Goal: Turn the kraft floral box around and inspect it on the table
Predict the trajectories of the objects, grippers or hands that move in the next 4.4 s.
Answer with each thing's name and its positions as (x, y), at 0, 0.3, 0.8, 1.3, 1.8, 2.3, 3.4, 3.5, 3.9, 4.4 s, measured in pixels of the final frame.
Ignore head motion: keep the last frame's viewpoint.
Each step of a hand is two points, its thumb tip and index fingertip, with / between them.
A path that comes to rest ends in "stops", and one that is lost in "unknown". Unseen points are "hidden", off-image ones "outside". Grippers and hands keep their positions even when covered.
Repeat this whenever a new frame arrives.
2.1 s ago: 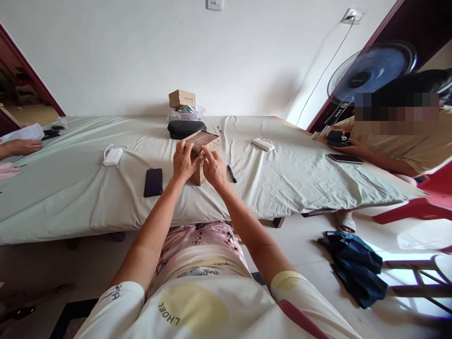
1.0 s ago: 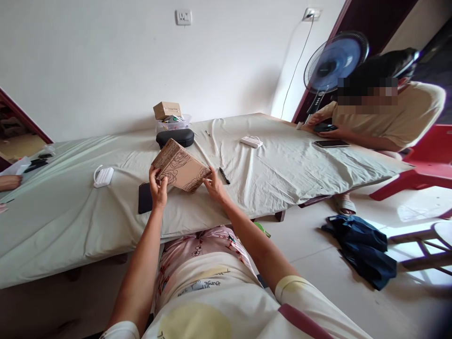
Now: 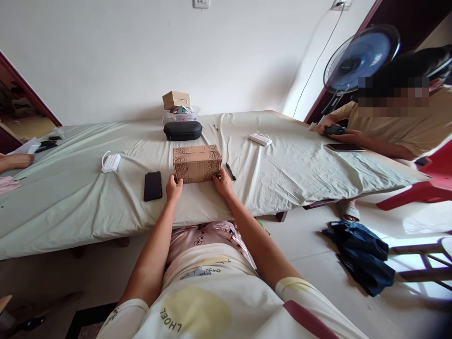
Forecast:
left hand: (180, 179)/(179, 179) (180, 179)/(179, 179) (179, 180)/(178, 178) (180, 180)/(178, 178) (179, 179)/(178, 178) (180, 178)/(172, 171) (196, 182)/(181, 165) (195, 182)/(181, 165) (193, 183)/(183, 166) (190, 182)/(183, 166)
right hand: (214, 176)/(215, 168) (215, 177)/(215, 168) (215, 177)/(215, 170) (217, 179)/(216, 168) (217, 178)/(217, 169) (214, 180)/(214, 175) (203, 187)/(197, 184) (208, 181)/(203, 179) (215, 175)/(215, 164) (191, 178)/(186, 166)

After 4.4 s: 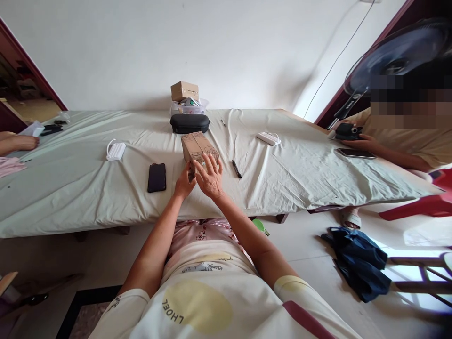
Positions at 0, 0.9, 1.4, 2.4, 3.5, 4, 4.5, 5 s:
left hand: (195, 177)/(189, 160) (193, 178)/(196, 172) (193, 178)/(194, 172) (195, 178)/(196, 173) (190, 172)/(184, 163) (190, 171)/(183, 165) (190, 175)/(185, 169) (190, 170)/(178, 160)
right hand: (197, 173)/(192, 161) (215, 172)/(219, 157) (213, 179)/(213, 168) (218, 177)/(216, 172) (221, 171)/(222, 165) (219, 171)/(221, 168) (217, 173)/(218, 172) (209, 181)/(213, 182)

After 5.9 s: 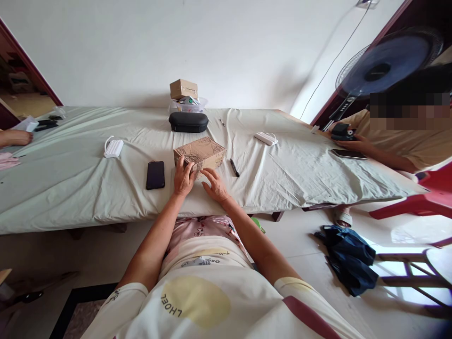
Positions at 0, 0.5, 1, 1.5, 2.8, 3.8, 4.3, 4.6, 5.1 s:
left hand: (196, 171)/(193, 163) (192, 171)/(194, 167) (182, 167)/(185, 164) (182, 167)/(178, 160) (193, 169)/(170, 156) (201, 177)/(194, 160) (196, 175)/(193, 165) (196, 174)/(191, 166) (192, 171)/(185, 165)
right hand: (203, 182)/(198, 171) (206, 179)/(202, 166) (219, 174)/(224, 160) (216, 177)/(218, 167) (218, 172)/(220, 162) (205, 180)/(200, 172) (211, 176)/(210, 163) (216, 176)/(220, 160) (216, 175)/(218, 165)

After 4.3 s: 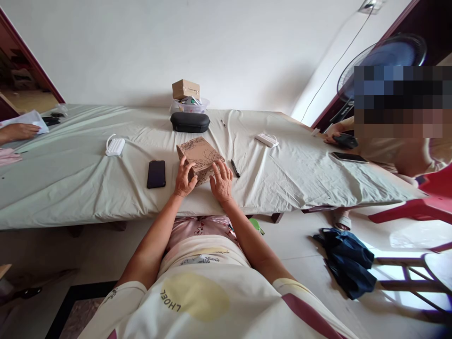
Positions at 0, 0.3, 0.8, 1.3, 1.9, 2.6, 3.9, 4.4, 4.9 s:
kraft floral cardboard box: (201, 157) (200, 158) (198, 158) (208, 158) (202, 156) (201, 154) (199, 159) (201, 155) (212, 157)
left hand: (196, 174)/(194, 164) (197, 173)/(192, 165) (193, 170)/(186, 164) (200, 179)/(195, 176) (194, 175)/(193, 178) (199, 178)/(195, 178) (187, 174)/(181, 164) (201, 175)/(195, 161) (196, 172)/(198, 164)
right hand: (212, 175)/(211, 163) (216, 175)/(221, 160) (216, 175)/(218, 165) (221, 171)/(222, 166) (215, 177)/(214, 170) (219, 172)/(217, 169) (210, 178)/(210, 176) (203, 183)/(201, 170) (215, 175)/(216, 162)

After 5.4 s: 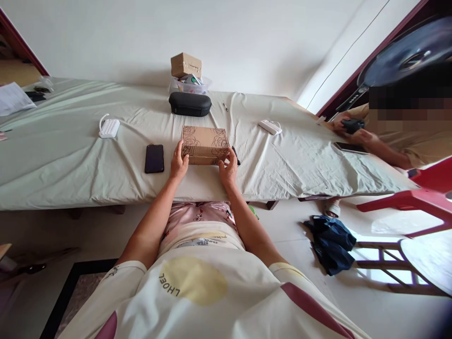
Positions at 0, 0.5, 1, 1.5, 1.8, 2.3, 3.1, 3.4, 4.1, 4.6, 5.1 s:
black marker pen: (237, 156) (237, 156) (237, 156) (234, 156) (238, 156) (212, 161) (248, 143) (237, 154) stops
left hand: (188, 154)/(183, 141) (192, 158)/(178, 140) (192, 157)/(179, 143) (190, 155)/(178, 141) (190, 154)/(178, 141) (190, 155)/(178, 141) (191, 154)/(177, 140) (179, 152)/(166, 141) (163, 163)/(146, 163) (167, 168)/(148, 162) (153, 163)/(153, 166)
right hand: (220, 161)/(227, 147) (217, 158)/(223, 150) (215, 154)/(222, 150) (233, 161)/(238, 153) (239, 162)/(237, 158) (216, 170)/(213, 166) (243, 154)/(244, 145) (232, 160)/(232, 153) (229, 158)/(229, 153) (236, 158)/(236, 149) (240, 156)/(240, 147)

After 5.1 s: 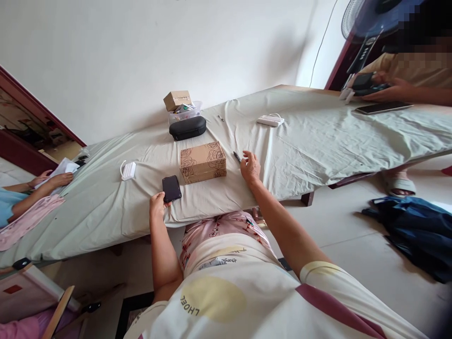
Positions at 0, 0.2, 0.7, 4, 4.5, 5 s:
kraft floral cardboard box: (203, 162) (203, 162) (203, 162) (212, 159) stops
left hand: (165, 190)/(165, 193) (166, 194)/(167, 192) (171, 192)/(170, 188) (192, 179)/(188, 173) stops
right hand: (243, 160)/(241, 152) (245, 161)/(241, 153) (222, 184)/(220, 182) unknown

